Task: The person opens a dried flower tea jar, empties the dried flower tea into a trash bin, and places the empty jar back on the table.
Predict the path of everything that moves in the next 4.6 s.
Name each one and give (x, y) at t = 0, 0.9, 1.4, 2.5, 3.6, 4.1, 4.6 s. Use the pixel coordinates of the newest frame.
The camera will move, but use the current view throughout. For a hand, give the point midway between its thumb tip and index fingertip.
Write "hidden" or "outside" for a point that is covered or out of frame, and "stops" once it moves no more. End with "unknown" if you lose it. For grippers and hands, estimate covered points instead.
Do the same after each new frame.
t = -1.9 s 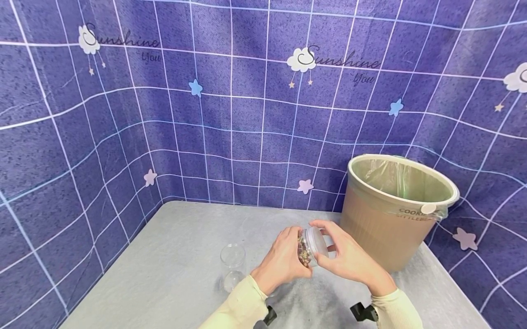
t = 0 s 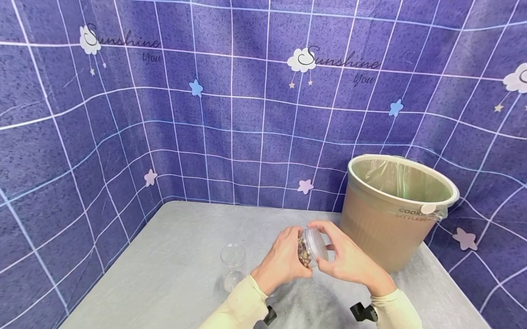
right hand: (309, 243) (308, 237) (308, 232) (307, 235) stops

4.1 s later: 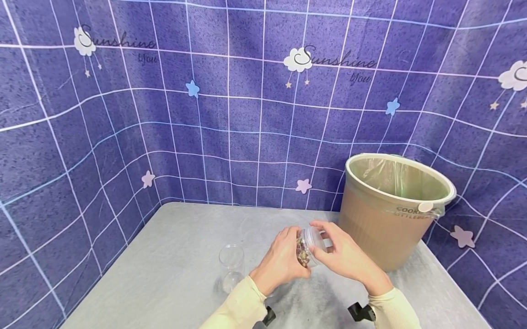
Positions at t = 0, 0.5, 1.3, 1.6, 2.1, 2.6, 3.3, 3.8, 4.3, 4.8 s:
clear round plastic jar lid: (315, 242) (315, 241) (318, 240) (318, 240) (320, 239) (323, 238) (324, 235) (332, 237) (338, 248) (339, 260)
right hand: (306, 236) (307, 236) (309, 235) (309, 235) (310, 234) (312, 234) (313, 230) (320, 232) (326, 243) (325, 257)

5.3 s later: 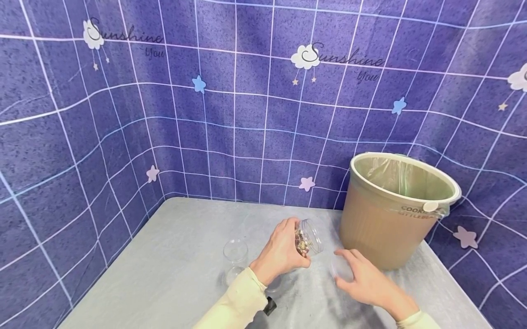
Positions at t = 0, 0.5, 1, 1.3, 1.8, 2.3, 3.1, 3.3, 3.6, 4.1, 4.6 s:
clear round plastic jar lid: (343, 268) (343, 273) (343, 277) (342, 281) (341, 285) (340, 289) (340, 291) (341, 291) stops
right hand: (329, 265) (331, 270) (330, 275) (329, 278) (328, 282) (327, 286) (327, 289) (327, 289) (327, 289) (326, 278) (332, 264)

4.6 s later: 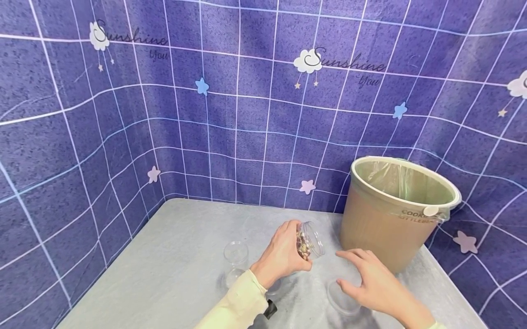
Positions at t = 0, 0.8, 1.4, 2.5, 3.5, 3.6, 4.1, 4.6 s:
clear jar of dried flower tea: (307, 241) (309, 241) (310, 240) (313, 230) (318, 206) (320, 201) (331, 175) (343, 159)
left hand: (300, 246) (302, 246) (302, 245) (306, 235) (310, 209) (311, 203) (322, 178) (334, 163)
right hand: (332, 267) (360, 240) (405, 209) (412, 206) stops

